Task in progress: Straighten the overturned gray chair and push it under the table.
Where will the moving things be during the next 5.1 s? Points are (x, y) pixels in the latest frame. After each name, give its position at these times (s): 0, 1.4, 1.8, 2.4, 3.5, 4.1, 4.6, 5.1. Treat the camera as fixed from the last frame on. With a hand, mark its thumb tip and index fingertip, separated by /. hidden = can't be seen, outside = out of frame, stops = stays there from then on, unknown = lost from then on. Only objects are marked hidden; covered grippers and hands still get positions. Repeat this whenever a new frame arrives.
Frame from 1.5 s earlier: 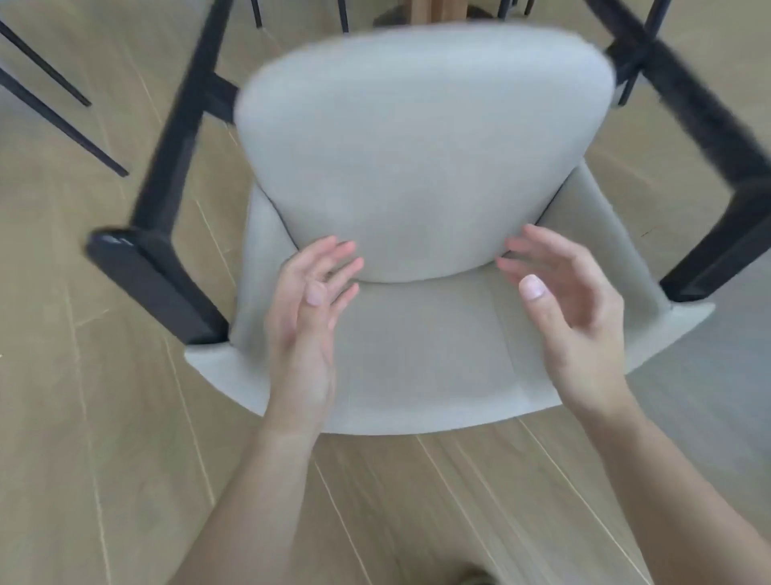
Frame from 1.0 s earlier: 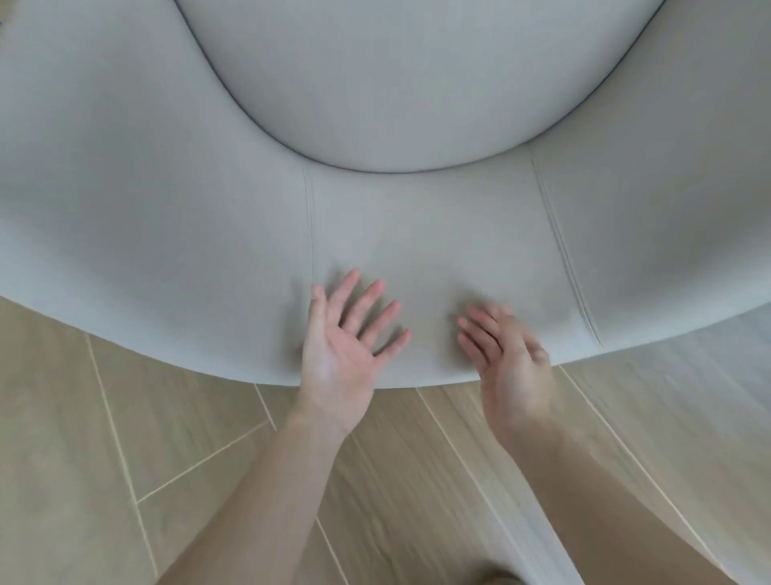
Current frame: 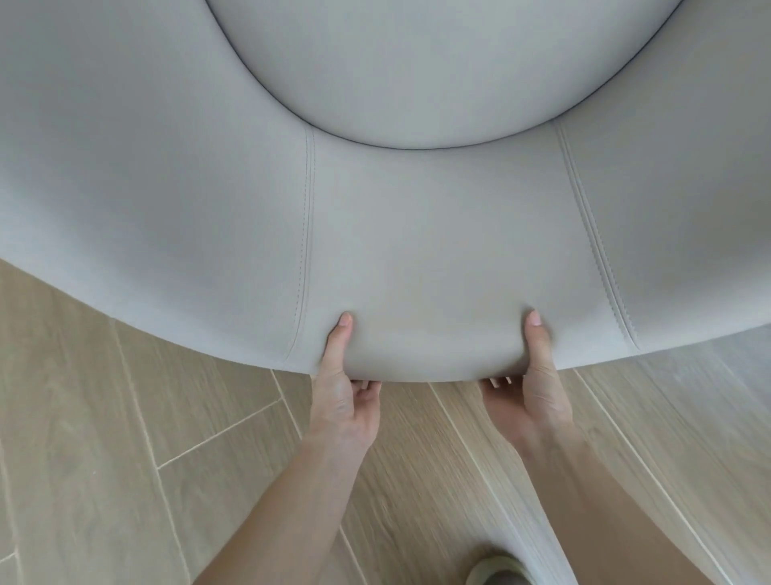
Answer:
gray armchair with black legs: (428, 151) outside outside outside outside outside outside outside

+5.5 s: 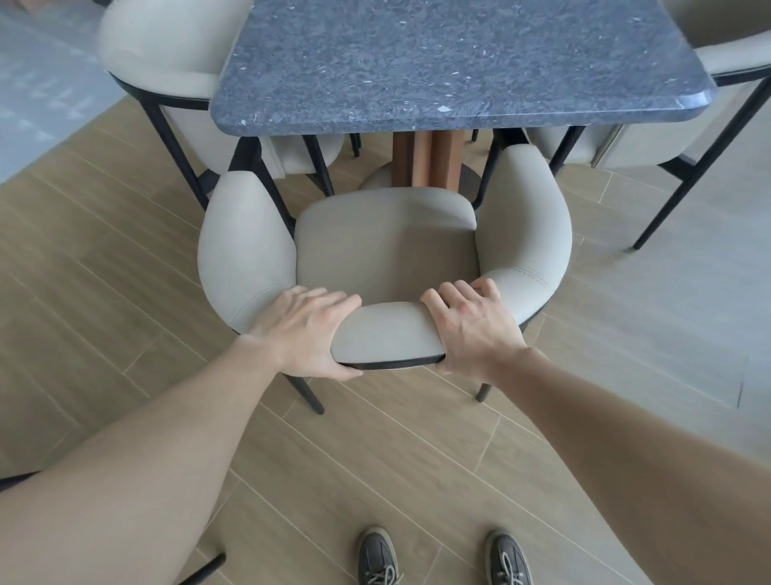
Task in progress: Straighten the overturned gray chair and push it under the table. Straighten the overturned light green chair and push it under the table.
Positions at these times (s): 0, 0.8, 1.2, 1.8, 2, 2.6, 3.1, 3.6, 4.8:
gray armchair with black legs: (385, 259) (453, 247) (452, 235) (483, 238) (483, 238) (483, 238) hidden hidden hidden
left hand: (363, 375)/(347, 318) (450, 354)/(430, 295) (446, 334)/(424, 279) (493, 197)/(492, 192) outside unknown
right hand: (440, 366)/(432, 310) (525, 350)/(510, 295) (512, 331)/(502, 276) (601, 228)/(584, 197) outside unknown

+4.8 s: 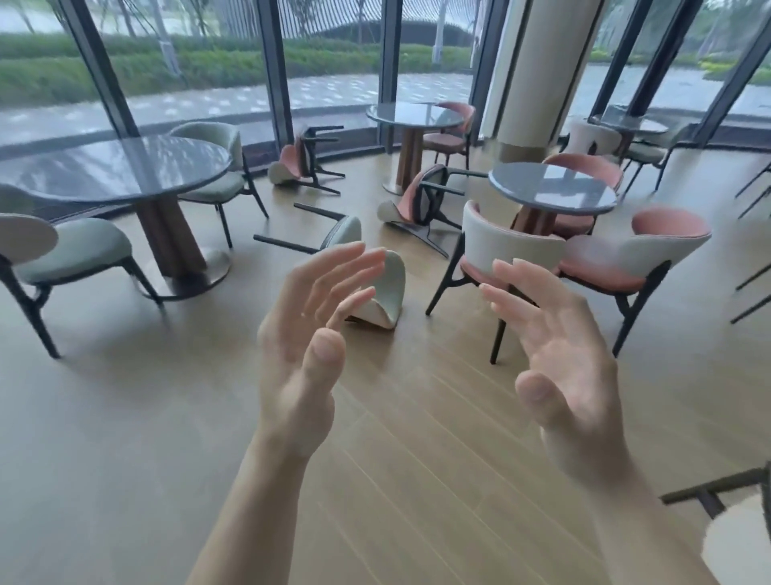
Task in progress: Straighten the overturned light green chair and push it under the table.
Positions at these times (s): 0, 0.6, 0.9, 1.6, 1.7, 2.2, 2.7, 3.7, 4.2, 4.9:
light green fabric chair: (361, 271) (361, 271) (361, 271) (361, 271) (361, 271) (361, 271) (361, 271) (349, 311) (349, 293) (296, 223)
left hand: (333, 300)/(357, 240) (430, 128)/(423, 126) (454, 99)/(438, 98) (429, 98)/(415, 102) (424, 105)/(409, 109) (405, 196)/(394, 198) (394, 272)/(386, 275) (388, 312)/(386, 320) (378, 301)/(373, 310) (307, 225)/(306, 233)
right hand: (527, 352)/(505, 266) (496, 160)/(495, 147) (504, 115)/(492, 110) (459, 108)/(450, 107) (449, 115)/(440, 117) (415, 198)/(407, 199) (400, 272)/(394, 271) (390, 304)/(395, 303) (389, 290)/(395, 286) (332, 211)/(343, 212)

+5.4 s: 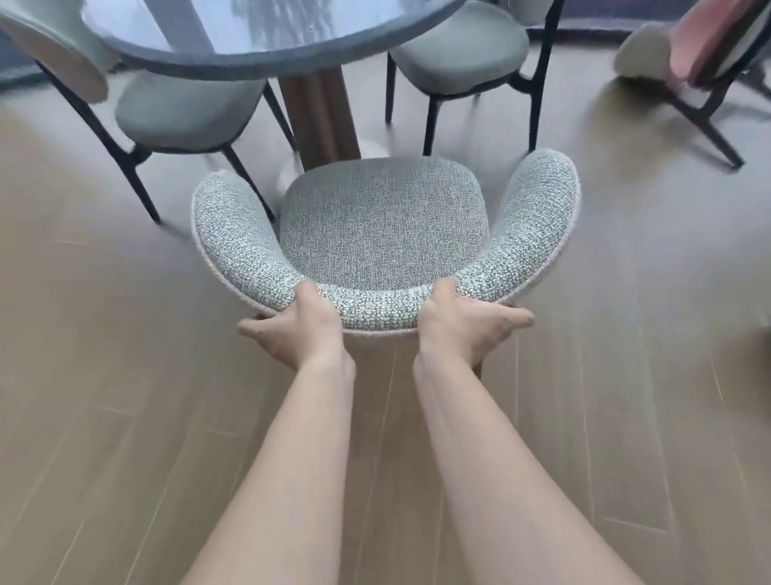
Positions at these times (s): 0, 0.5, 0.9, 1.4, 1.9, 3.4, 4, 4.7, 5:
light green fabric chair: (385, 247) (369, 205) (356, 201) (377, 202) (361, 191) (358, 200) (360, 219) (340, 179) (341, 179)
left hand: (303, 288)/(272, 311) (302, 251)/(267, 262) (399, 271)/(365, 258) (340, 299)/(351, 270) (347, 301)/(354, 258) (339, 266)/(342, 239) (341, 287)/(350, 251) (331, 212)/(326, 184) (330, 214)/(325, 186)
right hand: (449, 286)/(496, 305) (439, 238)/(490, 263) (403, 321)/(403, 251) (421, 291)/(404, 264) (439, 267)/(413, 260) (401, 253)/(391, 229) (420, 267)/(391, 240) (367, 207)/(356, 177) (365, 207)/(356, 174)

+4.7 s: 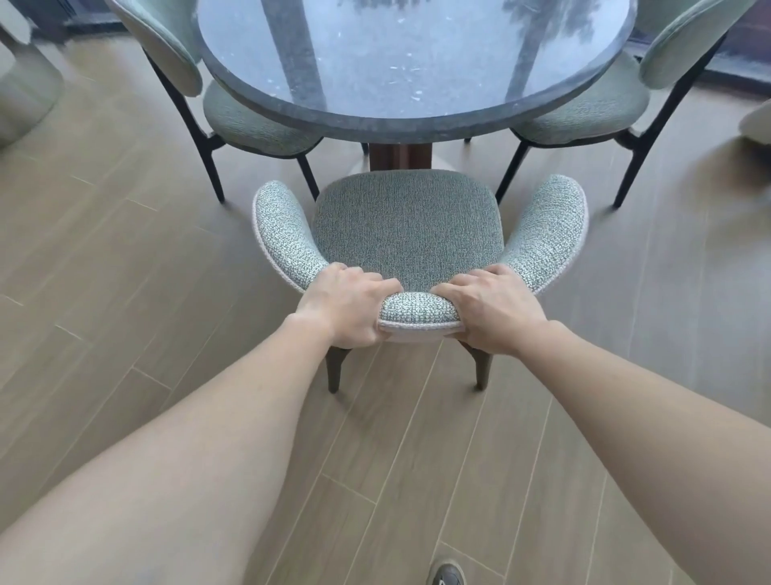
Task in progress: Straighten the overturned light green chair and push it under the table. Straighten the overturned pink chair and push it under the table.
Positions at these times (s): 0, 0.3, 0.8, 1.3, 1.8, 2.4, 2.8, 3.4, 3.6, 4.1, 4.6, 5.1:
light green fabric chair: (410, 247) (410, 246) (420, 254) (446, 259) (434, 273) (427, 238) (423, 226) (423, 226) (423, 226) hidden hidden hidden
left hand: (397, 326)/(398, 288) (396, 328)/(397, 291) (414, 336)/(424, 297) (457, 340)/(463, 302) (447, 354)/(451, 313) (498, 306)/(466, 267) unknown
right hand: (436, 329)/(432, 291) (434, 330)/(432, 287) (464, 333)/(479, 309) (503, 341)/(505, 315) (499, 352)/(490, 320) (468, 302)/(478, 252) outside unknown

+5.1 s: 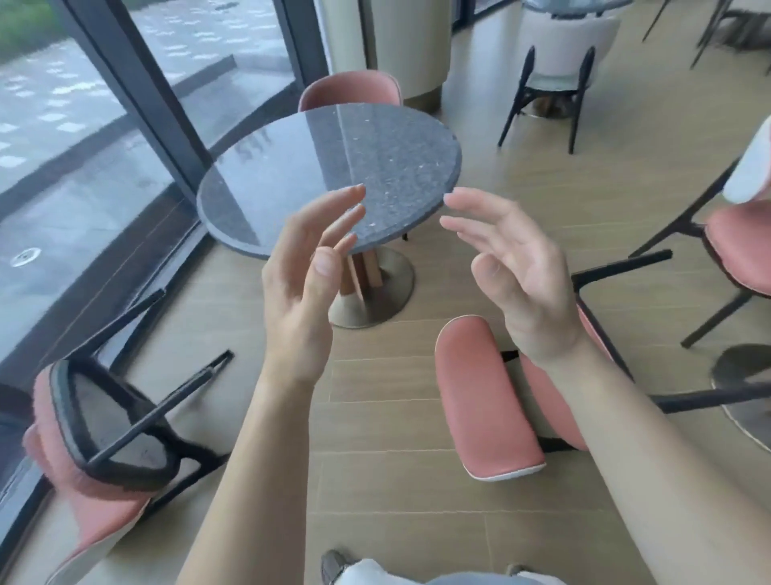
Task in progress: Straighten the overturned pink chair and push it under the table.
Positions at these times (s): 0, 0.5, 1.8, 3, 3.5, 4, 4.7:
pink chair with white back: (536, 386) (536, 386) (536, 386) (510, 392) (503, 366) (564, 316) (650, 298)
left hand: (326, 236)/(348, 194) (398, 140)/(425, 132) (476, 340)/(490, 353) (457, 382)/(453, 385) (451, 350)/(447, 350) (508, 290)/(488, 286) (615, 253)/(596, 245)
right hand: (472, 243)/(454, 202) (478, 219)/(522, 202) (492, 375)/(505, 382) (468, 425)/(468, 440) unknown

